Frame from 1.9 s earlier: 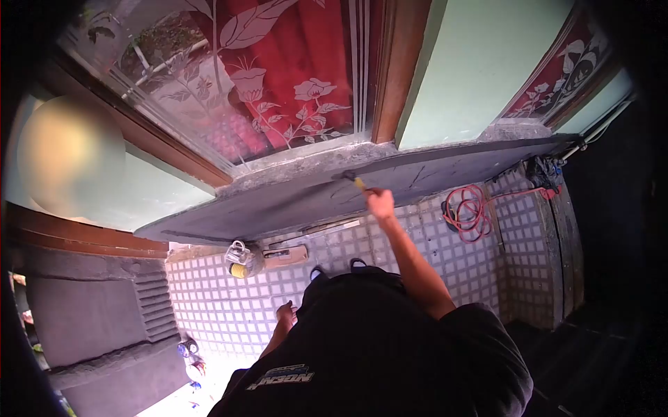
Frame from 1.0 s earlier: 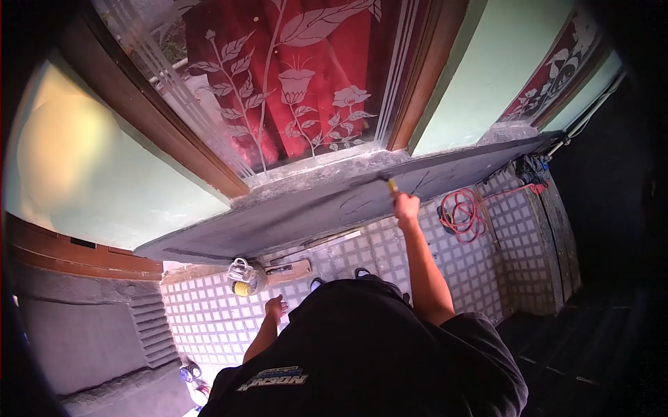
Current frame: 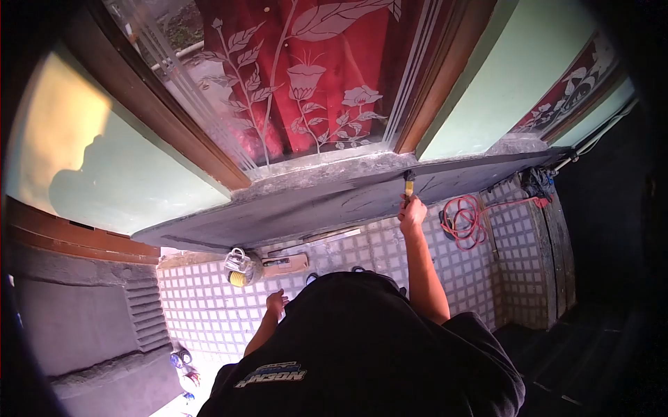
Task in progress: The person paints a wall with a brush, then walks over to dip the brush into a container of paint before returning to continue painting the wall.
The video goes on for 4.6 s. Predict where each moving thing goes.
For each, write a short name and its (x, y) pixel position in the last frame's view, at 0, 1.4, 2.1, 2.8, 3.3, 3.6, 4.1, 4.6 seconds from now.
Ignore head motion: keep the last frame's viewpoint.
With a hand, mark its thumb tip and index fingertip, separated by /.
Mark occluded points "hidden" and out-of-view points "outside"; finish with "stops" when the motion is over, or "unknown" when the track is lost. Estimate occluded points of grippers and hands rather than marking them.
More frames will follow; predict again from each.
paintbrush with yellow band: (409, 188) (361, 196) (340, 203) (329, 207) (307, 213) (356, 202) (306, 216) (341, 200)
left hand: (279, 288)/(282, 292) (272, 286)/(276, 290) (263, 292)/(267, 296) (259, 292)/(260, 293) (259, 290)/(261, 292) (259, 293)/(261, 294) (258, 294)/(260, 297) (256, 300)/(257, 303)
right hand: (407, 197)/(400, 195) (366, 207)/(360, 209) (346, 210)/(341, 213) (336, 214)/(332, 218) (316, 218)/(313, 222) (359, 208)/(353, 210) (318, 221)/(314, 225) (339, 208)/(335, 210)

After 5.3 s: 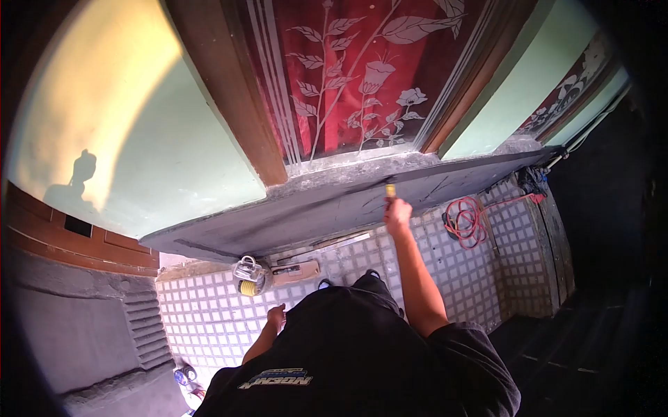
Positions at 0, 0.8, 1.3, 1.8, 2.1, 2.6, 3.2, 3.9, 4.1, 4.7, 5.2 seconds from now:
paintbrush with yellow band: (390, 192) (375, 193) (405, 192) (350, 199) (408, 191) (373, 198) (339, 207) (310, 219) (346, 206) (311, 217) (372, 200)
right hand: (390, 201)/(384, 200) (377, 201)/(370, 203) (404, 200)/(398, 199) (360, 211)/(354, 215) (404, 200)/(397, 198) (377, 206)/(370, 209) (351, 214)/(344, 219) (324, 222)/(320, 226) (350, 213)/(345, 217) (323, 221)/(319, 226) (367, 205)/(362, 208)

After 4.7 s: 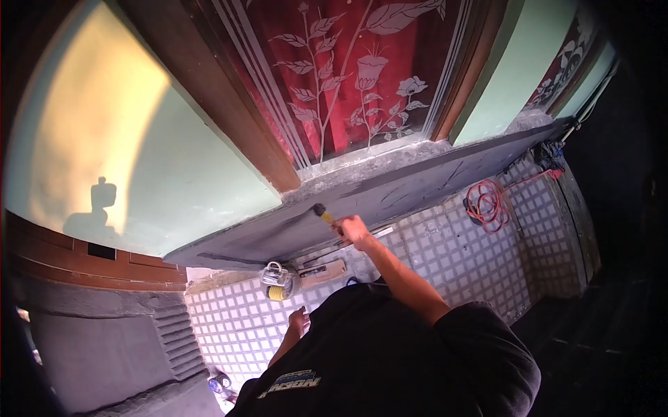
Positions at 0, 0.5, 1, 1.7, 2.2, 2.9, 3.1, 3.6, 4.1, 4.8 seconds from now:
paintbrush with yellow band: (328, 218) (387, 194) (361, 204) (357, 203) (337, 209) (362, 196) (327, 214) (376, 193) (359, 198) (360, 199)
left hand: (303, 306)/(305, 309) (303, 307)/(307, 310) (302, 300)/(305, 303) (303, 305)/(305, 307) (308, 314)/(311, 316) (326, 322)/(329, 324) (324, 325)/(328, 327) (300, 318)/(304, 318) (294, 306)/(298, 309) (296, 303)/(300, 305)
right hand: (340, 221)/(336, 227) (383, 200)/(377, 204) (366, 209)/(363, 214) (364, 211)/(359, 215) (347, 212)/(342, 217) (363, 204)/(357, 208) (341, 214)/(337, 221) (375, 201)/(368, 203) (365, 206)/(359, 210) (365, 207)/(359, 211)

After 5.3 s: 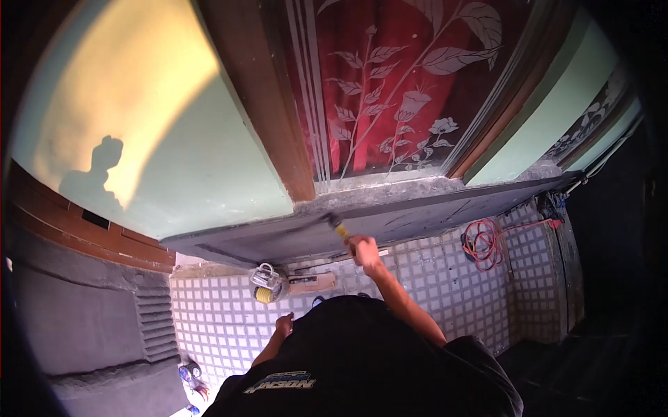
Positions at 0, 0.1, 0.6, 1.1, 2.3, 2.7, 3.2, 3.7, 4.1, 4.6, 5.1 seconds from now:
paintbrush with yellow band: (342, 231) (344, 232) (375, 221) (402, 223) (312, 242) (384, 227) (349, 230) (319, 238) (391, 223) (348, 227) (312, 240)
left hand: (291, 312)/(293, 315) (290, 307)/(293, 311) (291, 312)/(293, 314) (287, 309)/(289, 312) (270, 312)/(273, 314) (264, 314)/(267, 317) (263, 319)/(265, 323) (264, 318)/(265, 320) stops
right hand: (354, 237)/(347, 241) (355, 239)/(349, 244) (376, 231)/(368, 233) (395, 232)/(388, 232) (323, 246)/(320, 250) (379, 235)/(377, 238) (353, 238)/(352, 239) (330, 243)/(333, 242) (381, 231)/(381, 232) (351, 237)/(351, 236) (323, 244)/(324, 244)

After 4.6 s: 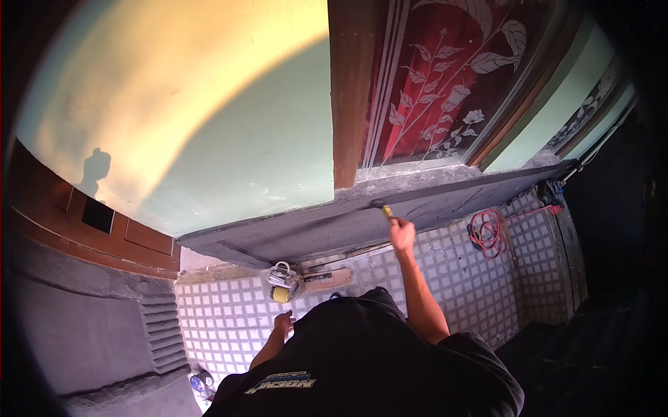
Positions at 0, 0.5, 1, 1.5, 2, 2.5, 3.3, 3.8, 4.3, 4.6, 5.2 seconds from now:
paintbrush with yellow band: (387, 212) (353, 226) (385, 211) (393, 212) (358, 220) (411, 210) (372, 215) (396, 212) (357, 222) (390, 214) (377, 219)
right hand: (391, 221)/(390, 221) (367, 229)/(366, 230) (386, 219)/(382, 223) (397, 219)/(389, 220) (370, 226)/(363, 230) (406, 217)/(399, 217) (374, 222)/(370, 225) (397, 220)/(395, 223) (366, 229)/(363, 230) (392, 222)/(392, 224) (380, 225)/(379, 227)

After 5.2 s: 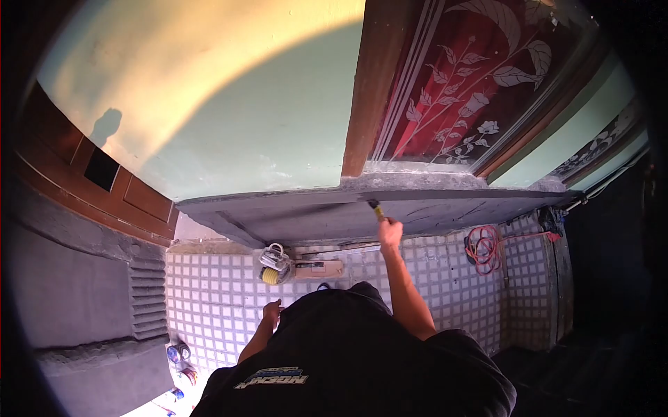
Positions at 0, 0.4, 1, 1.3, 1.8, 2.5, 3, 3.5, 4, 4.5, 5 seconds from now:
paintbrush with yellow band: (379, 213) (366, 213) (458, 205) (389, 212) (467, 206) (442, 209) (414, 210) (468, 209) (409, 214) (489, 206) (466, 206)
left hand: (278, 300)/(280, 303) (280, 306)/(279, 308) (297, 300)/(294, 298) (314, 298)/(309, 297) (318, 296)/(319, 300) (322, 296)/(322, 300) (319, 305)/(320, 307) (321, 308)/(321, 311) (321, 298)/(320, 301) (320, 310)/(320, 313) (326, 284)/(324, 287)
right hand: (381, 219)/(380, 221) (373, 222)/(372, 224) (455, 213)/(454, 215) (403, 219)/(400, 218) (463, 214)/(461, 213) (445, 217)/(441, 216) (417, 217)/(413, 218) (469, 215)/(466, 215) (416, 221)/(412, 222) (488, 211)/(486, 212) (468, 214)/(466, 212)

